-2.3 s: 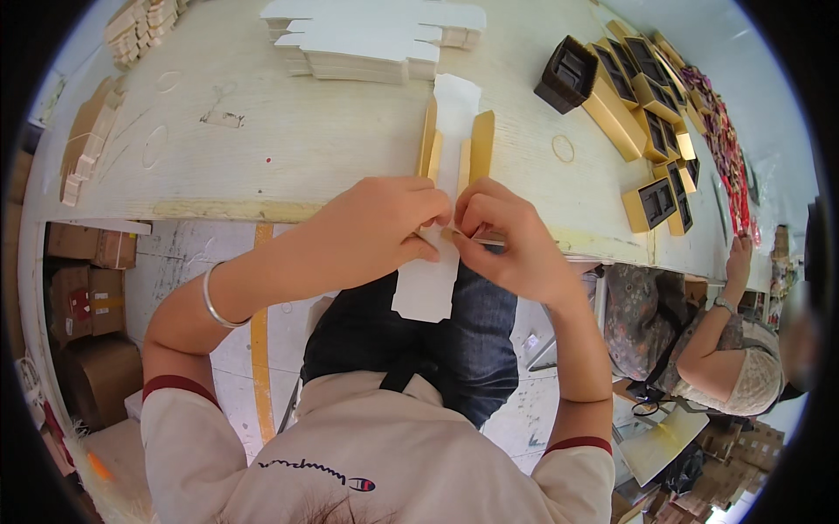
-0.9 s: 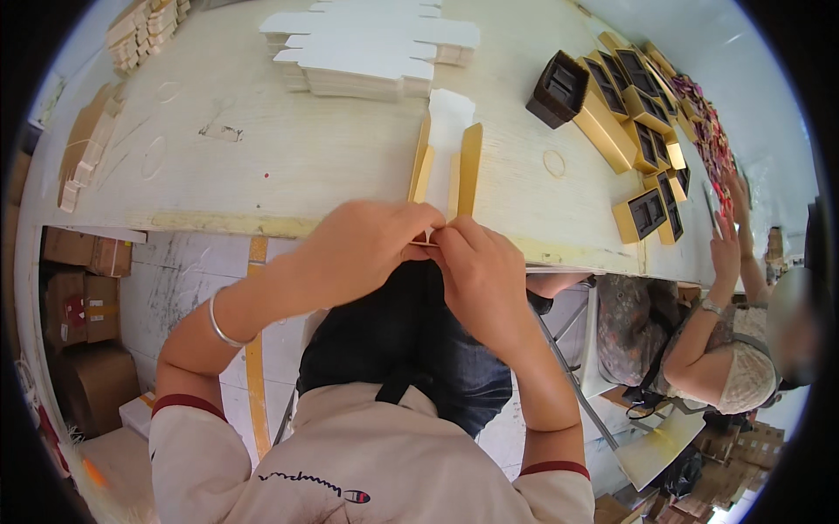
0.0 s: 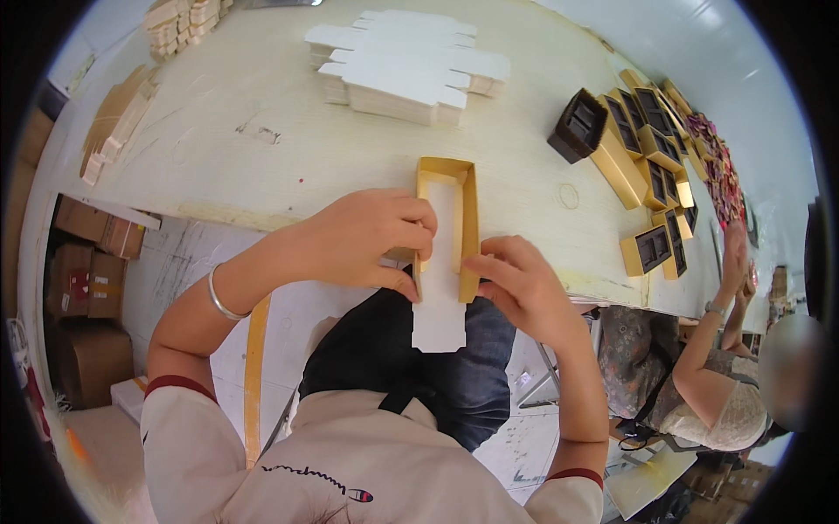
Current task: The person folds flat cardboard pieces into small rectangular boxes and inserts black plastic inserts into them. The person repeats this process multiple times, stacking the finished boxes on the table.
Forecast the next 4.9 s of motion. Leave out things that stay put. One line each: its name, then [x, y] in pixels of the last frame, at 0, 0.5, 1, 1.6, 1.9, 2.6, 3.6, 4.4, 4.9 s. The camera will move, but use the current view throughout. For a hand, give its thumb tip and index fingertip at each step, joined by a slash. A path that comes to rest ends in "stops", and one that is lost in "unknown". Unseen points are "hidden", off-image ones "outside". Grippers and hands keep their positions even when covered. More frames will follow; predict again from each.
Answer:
gold cardboard box: [444, 236] [444, 221] [439, 211] [454, 201] [448, 202] [455, 196] [451, 213] [448, 218] [458, 239]
black plastic insert: [582, 121] [582, 121] [582, 121] [582, 121] [582, 121] [582, 121] [582, 121] [592, 121] [486, 222]
left hand: [411, 289]/[408, 258] [431, 277]/[440, 269] [423, 278]/[438, 241] [436, 247]/[459, 186] [429, 244]/[442, 190] [421, 254]/[420, 247] [403, 246]/[419, 198] [382, 245]/[386, 213] [406, 247]/[442, 179]
right hand: [475, 297]/[465, 263] [459, 287]/[456, 258] [449, 275]/[450, 262] [462, 250]/[476, 202] [463, 246]/[469, 213] [438, 265]/[451, 260] [495, 209]/[492, 179] [602, 127]/[613, 130] [553, 235]/[536, 248]

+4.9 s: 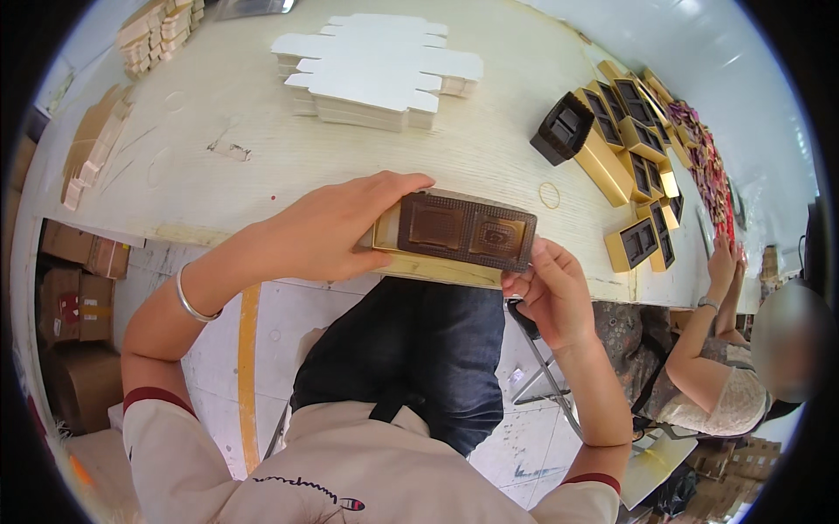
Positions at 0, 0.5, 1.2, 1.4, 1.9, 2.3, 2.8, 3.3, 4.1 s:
gold cardboard box: [439, 249] [437, 263] [429, 246] [425, 237] [427, 228] [409, 232] [400, 249] [650, 141] [645, 145]
black plastic insert: [467, 231] [447, 240] [438, 236] [433, 230] [433, 221] [416, 224] [409, 236] [657, 136] [650, 139]
gold cardboard box: hidden hidden hidden hidden hidden hidden [393, 55] [386, 53] [418, 157]
left hand: [387, 260]/[420, 188] [394, 263]/[429, 192] [395, 266]/[431, 197] [422, 294]/[435, 206] [414, 270]/[428, 199] [404, 234]/[437, 159] [372, 272]/[403, 197] [348, 112]/[360, 93] [401, 204]/[402, 195]
right hand: [536, 240]/[520, 254] [489, 294]/[498, 223] [479, 294]/[462, 242] [469, 289]/[466, 232] [437, 286]/[444, 241] [423, 285]/[434, 247] [438, 290]/[443, 254] [643, 172]/[664, 137] [456, 266]/[490, 204]

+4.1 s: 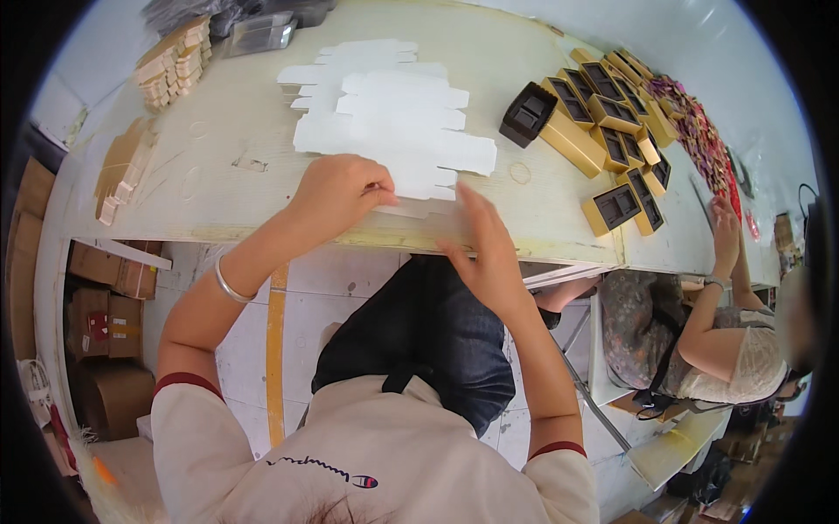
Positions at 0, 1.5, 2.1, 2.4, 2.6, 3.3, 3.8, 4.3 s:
gold cardboard box: [391, 151] [129, 210] [422, 203] [420, 200] [416, 203] [410, 262] [404, 228] [409, 203]
white and gold cardboard blank: [400, 131] [399, 60] [372, 91] stops
left hand: [386, 192]/[386, 184] [129, 321]/[125, 311] [444, 263]/[446, 250] [412, 254]/[418, 231] [403, 263]/[410, 243] [399, 260]/[388, 238] [404, 223]/[403, 210] [403, 231]/[405, 207]
right hand: [440, 241]/[459, 182] [426, 46]/[455, 46] [470, 270]/[476, 245] [466, 243]/[464, 225] [444, 265]/[443, 245] [464, 287]/[445, 246] [446, 258]/[450, 247] [430, 265]/[426, 229]

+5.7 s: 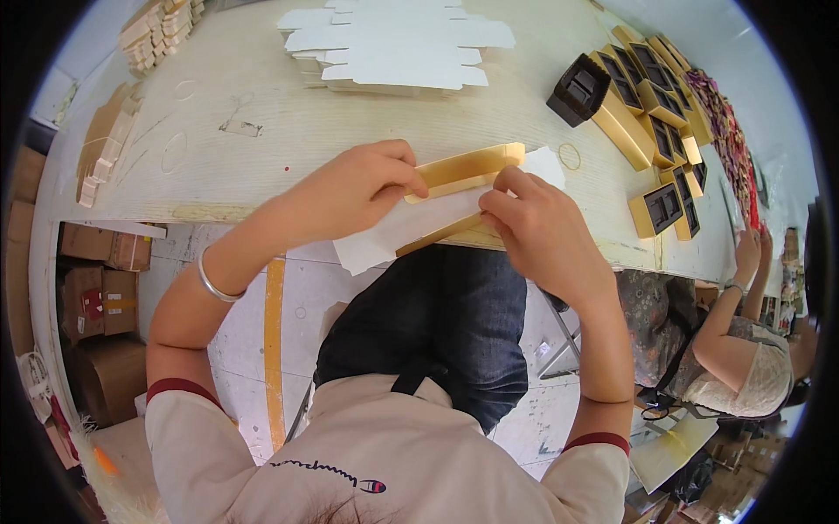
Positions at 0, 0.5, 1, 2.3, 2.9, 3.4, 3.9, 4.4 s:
gold cardboard box: [448, 207] [460, 209] [462, 200] [459, 188] [466, 205] [462, 192] [462, 180] [461, 173]
left hand: [396, 198]/[420, 192] [392, 274]/[416, 246] [442, 256]/[446, 251] [451, 258]/[442, 247] [404, 253]/[403, 232] [418, 259]/[432, 230] [457, 247]/[457, 220] [462, 235]/[458, 222]
right hand: [490, 225]/[488, 212] [467, 266]/[483, 259] [468, 263]/[467, 240] [458, 259]/[464, 246] [531, 229]/[533, 194] [514, 258]/[504, 218] [472, 242]/[480, 230] [482, 248]/[474, 221]

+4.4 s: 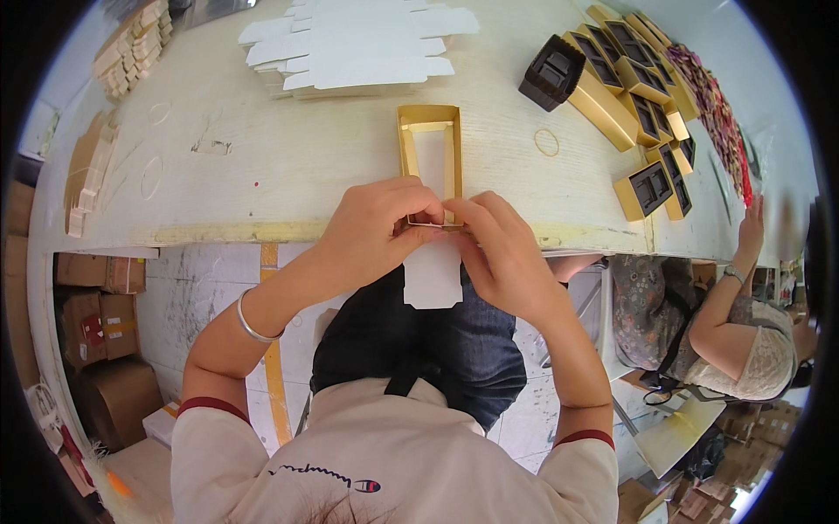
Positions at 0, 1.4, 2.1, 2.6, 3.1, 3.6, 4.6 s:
gold cardboard box: [431, 170] [430, 165] [421, 163] [404, 161] [415, 170] [403, 170] [413, 207]
black plastic insert: [554, 68] [554, 68] [554, 68] [554, 68] [554, 68] [555, 70] [429, 177]
left hand: [437, 234]/[432, 222] [423, 227]/[424, 213] [407, 229]/[408, 216] [405, 230]/[394, 222] [394, 245]/[378, 221] [357, 216]/[368, 136] [378, 227]/[386, 144]
right hand: [461, 246]/[449, 219] [447, 230]/[442, 192] [439, 244]/[435, 225] [432, 239]/[435, 230] [403, 252]/[399, 220] [541, 93]/[554, 90] [500, 185]/[500, 141]

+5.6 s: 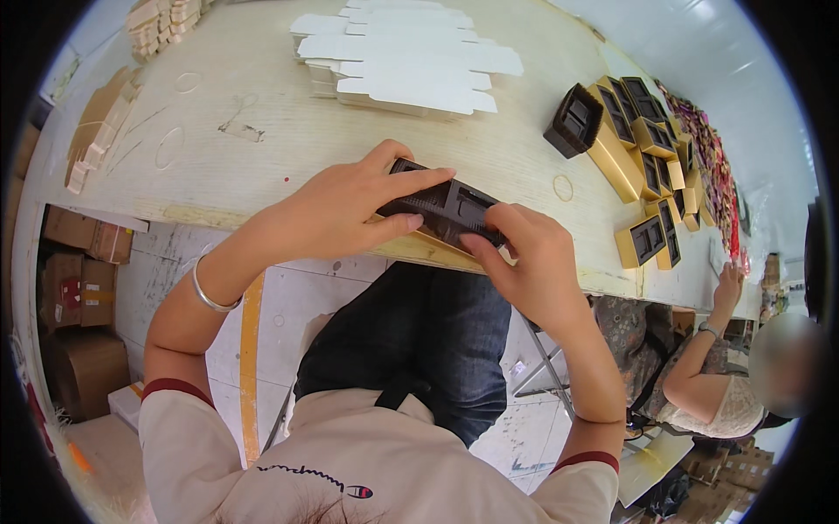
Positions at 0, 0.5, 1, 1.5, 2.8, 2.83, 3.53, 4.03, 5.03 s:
gold cardboard box: [443, 233] [440, 226] [428, 240] [668, 144] [658, 146] stops
black plastic insert: [446, 207] [444, 204] [436, 222] [675, 139] [663, 142] stops
white and gold cardboard blank: [413, 59] [413, 59] [413, 59] [413, 35] [448, 223] [456, 239] [417, 231] [419, 222] [455, 221]
left hand: [404, 225]/[442, 174] [394, 232]/[439, 182] [406, 244]/[433, 185] [364, 82]/[382, 58] [431, 248]/[420, 234] [430, 258]/[419, 243] [412, 199]/[414, 200] [400, 234]/[410, 211] [418, 277]/[436, 251]
right hand: [472, 245]/[486, 229] [462, 257]/[463, 217] [462, 268]/[463, 221] [667, 147]/[690, 113] [449, 264]/[442, 238] [436, 275]/[425, 241] [441, 246]/[446, 225] [431, 242]/[427, 235] [451, 274]/[462, 261]

